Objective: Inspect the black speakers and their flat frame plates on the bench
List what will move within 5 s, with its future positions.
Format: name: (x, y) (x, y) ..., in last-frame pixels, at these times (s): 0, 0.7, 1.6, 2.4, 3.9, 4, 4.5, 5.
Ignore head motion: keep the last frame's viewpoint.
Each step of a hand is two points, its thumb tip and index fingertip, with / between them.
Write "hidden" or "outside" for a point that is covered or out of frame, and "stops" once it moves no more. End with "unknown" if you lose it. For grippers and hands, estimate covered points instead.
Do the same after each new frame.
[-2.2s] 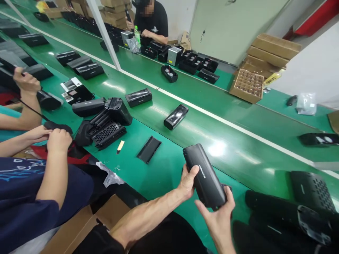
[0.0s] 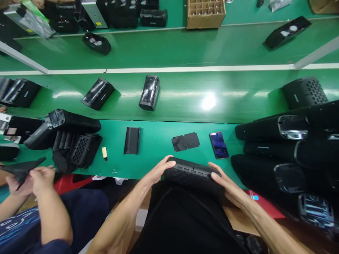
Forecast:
black speaker body: (193, 175) (188, 161) (236, 85) stops
black perforated frame plate: (192, 182) (188, 160) (241, 84) stops
black perforated frame plate: (132, 140) (132, 140) (134, 141) (188, 170) (192, 177) stops
left hand: (175, 162)/(175, 158) (169, 149)/(173, 151) (131, 138)/(129, 140) (166, 154)/(170, 160) unknown
right hand: (212, 171)/(208, 165) (209, 170)/(205, 165) (216, 107)/(209, 107) (202, 164)/(203, 169) (208, 168)/(203, 169) (208, 168)/(203, 169) (207, 169)/(203, 168) (208, 170)/(203, 166)

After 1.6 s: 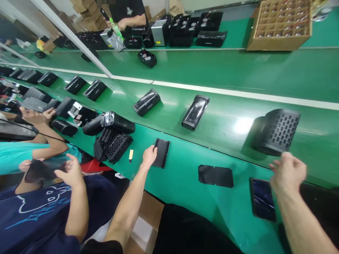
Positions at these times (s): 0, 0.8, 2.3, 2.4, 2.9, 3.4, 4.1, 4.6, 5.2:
black perforated frame plate: (160, 152) (219, 219) (223, 233) (223, 233) (222, 231) (222, 229) (222, 226) (221, 222) (220, 216)
left hand: (159, 148)/(156, 149) (196, 188)/(196, 193) unknown
right hand: (278, 151)/(261, 143) (244, 225)/(241, 229) (252, 236)/(240, 228) (252, 236)/(241, 228) (251, 236)/(241, 226) (250, 237)/(241, 222) (249, 242)/(241, 215) (253, 233)/(241, 213) (246, 225)/(242, 213)

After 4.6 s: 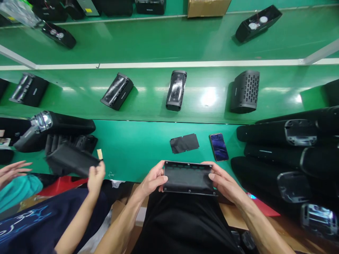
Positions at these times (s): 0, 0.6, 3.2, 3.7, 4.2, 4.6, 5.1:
black speaker body: (176, 90) (176, 90) hidden (158, 175) (160, 175) (162, 176) (167, 160)
black perforated frame plate: (189, 178) (188, 174) (160, 157) hidden hidden hidden hidden
left hand: (169, 178)/(171, 164) (168, 173)/(172, 160) (147, 153)/(173, 146) (157, 163)/(171, 141) (160, 162)/(172, 143) (162, 162)/(173, 142) (162, 154)/(168, 141)

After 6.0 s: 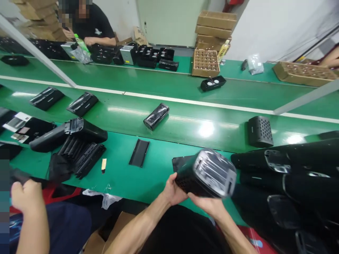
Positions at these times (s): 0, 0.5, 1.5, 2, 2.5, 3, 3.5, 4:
black speaker body: (207, 174) (194, 204) (191, 198) (191, 201) (192, 196) (195, 191) (210, 134) (231, 129)
black perforated frame plate: (185, 181) (187, 189) (190, 205) (191, 201) (192, 194) (195, 189) (215, 132) (235, 128)
left hand: (177, 173)/(189, 172) (176, 207)/(174, 176) unknown
right hand: (193, 192)/(206, 161) (210, 227)/(209, 188) (208, 197)/(208, 189) (206, 192)/(206, 193) (208, 192)/(206, 195) (216, 187)/(207, 195) (208, 143)/(219, 137) (200, 141)/(204, 139)

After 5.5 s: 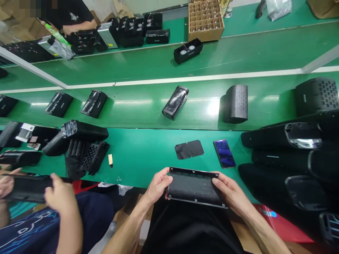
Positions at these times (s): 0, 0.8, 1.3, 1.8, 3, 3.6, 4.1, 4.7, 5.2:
black speaker body: (175, 102) (175, 102) (175, 102) (175, 102) (175, 102) (175, 102) (188, 101) (170, 109) (165, 154)
black perforated frame plate: (195, 188) (196, 187) (196, 186) (195, 185) (193, 177) (187, 177) (157, 158) (152, 143) hidden
left hand: (172, 176)/(174, 174) (173, 178)/(173, 177) (175, 180)/(174, 178) (174, 182)/(176, 171) (172, 179)/(176, 167) (173, 152)/(187, 170) (146, 146)/(170, 158) (141, 140)/(161, 133) (166, 150)/(177, 135)
right hand: (211, 178)/(206, 178) (212, 177)/(206, 175) (211, 177)/(206, 173) (213, 181)/(207, 172) (210, 169)/(205, 163) (196, 156)/(191, 159) (192, 99)/(195, 98) (180, 111)/(183, 107) (186, 154)/(195, 131)

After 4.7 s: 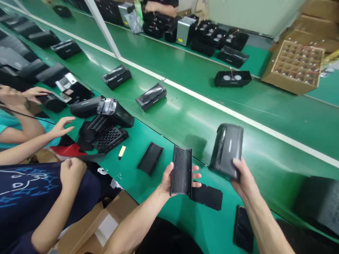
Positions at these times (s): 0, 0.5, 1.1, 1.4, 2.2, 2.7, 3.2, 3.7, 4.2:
black speaker body: (227, 151) (225, 245) outside outside outside outside outside outside outside
left hand: (173, 161)/(196, 166) (205, 205)/(218, 185) (206, 215)/(219, 195) (209, 222)/(223, 199) (207, 211)/(202, 178) (198, 229)/(205, 189) (200, 217)/(208, 209) outside/(190, 219) outside/(190, 221)
right hand: (231, 156)/(229, 148) (224, 221)/(240, 193) (225, 235)/(243, 203) (226, 241)/(243, 207) outside/(255, 238) outside outside/(246, 234) outside/(233, 252) outside

